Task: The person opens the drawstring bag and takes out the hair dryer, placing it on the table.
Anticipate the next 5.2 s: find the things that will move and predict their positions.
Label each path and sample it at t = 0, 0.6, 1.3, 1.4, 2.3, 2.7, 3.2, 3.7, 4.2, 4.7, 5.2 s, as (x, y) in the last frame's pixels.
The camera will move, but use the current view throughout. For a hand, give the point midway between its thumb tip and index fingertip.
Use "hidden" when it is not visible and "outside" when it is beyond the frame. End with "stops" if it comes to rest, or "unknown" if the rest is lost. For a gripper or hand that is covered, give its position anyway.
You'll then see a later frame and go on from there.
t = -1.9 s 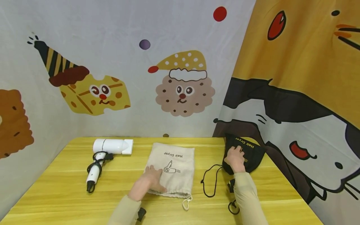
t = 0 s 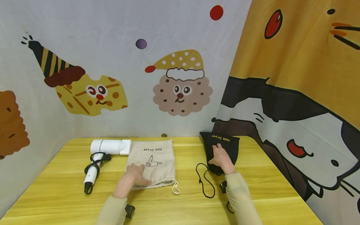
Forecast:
black drawstring bag: (220, 152) (209, 152) (199, 154) (197, 154) (191, 154) stops
left hand: (147, 177) (147, 177) (147, 177) (147, 177) (147, 177) (147, 177) (146, 176) (147, 175) (147, 176) (168, 169) (189, 170)
right hand: (212, 154) (201, 156) (192, 158) (190, 159) (184, 160) (184, 160) (184, 160) (183, 159) (182, 159) (189, 163) (195, 171)

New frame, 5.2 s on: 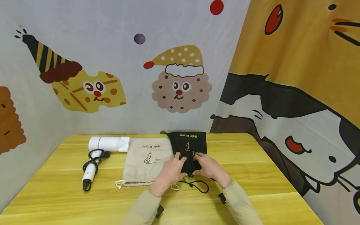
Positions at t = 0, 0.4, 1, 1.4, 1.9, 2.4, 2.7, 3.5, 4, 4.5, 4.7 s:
right hand: (194, 168) (194, 170) (194, 169) (194, 166) (194, 165) (195, 164) (196, 164) (198, 164) stops

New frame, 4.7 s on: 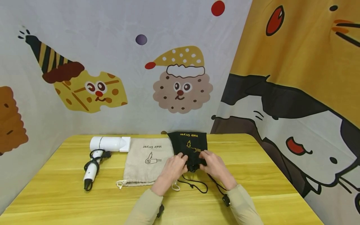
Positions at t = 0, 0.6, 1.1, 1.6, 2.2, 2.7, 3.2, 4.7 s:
right hand: (201, 163) (202, 163) (204, 162) (207, 162) (209, 161) (213, 160) (215, 161) (191, 168)

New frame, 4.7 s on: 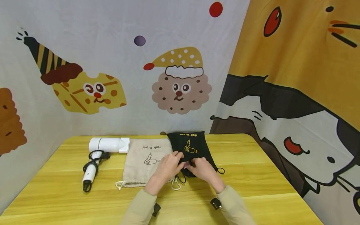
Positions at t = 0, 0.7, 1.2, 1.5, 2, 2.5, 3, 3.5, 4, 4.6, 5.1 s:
black drawstring bag: (190, 151) (190, 152) (190, 152) (191, 152) (192, 153) (195, 158) stops
pink hair dryer: hidden hidden (191, 166) (194, 166) (203, 168) (214, 169) (213, 168) (213, 168) (215, 167) (218, 169) (221, 169)
left hand: (185, 161) (185, 164) (184, 165) (185, 165) (189, 168) (176, 159) (167, 158) stops
right hand: (191, 168) (190, 169) (192, 170) (196, 171) (206, 172) (214, 169) (213, 170) (213, 169) (216, 169) (217, 171) (220, 171)

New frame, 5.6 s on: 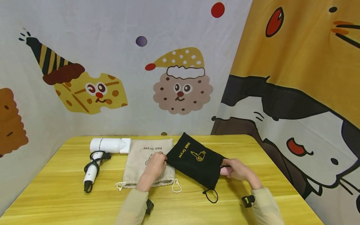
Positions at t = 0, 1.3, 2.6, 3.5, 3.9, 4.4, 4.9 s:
left hand: (166, 161) (164, 161) (189, 170) (188, 173) stops
right hand: (226, 172) (234, 175) (228, 175) (229, 175) (229, 176) (230, 176) (235, 176)

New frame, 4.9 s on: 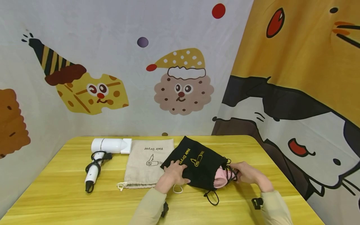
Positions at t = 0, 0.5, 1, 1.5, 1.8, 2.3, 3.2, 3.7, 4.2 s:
pink hair dryer: (222, 176) (225, 177) (228, 177) (230, 177) (233, 178) (240, 182) (248, 176) (241, 156) (243, 144)
left hand: (189, 174) (189, 174) (194, 180) (194, 179) (191, 174) (189, 172) (195, 170) (200, 178) (199, 179)
right hand: (237, 176) (244, 179) (249, 181) (251, 183) (256, 186) (266, 189) (273, 188) (261, 174) (254, 164)

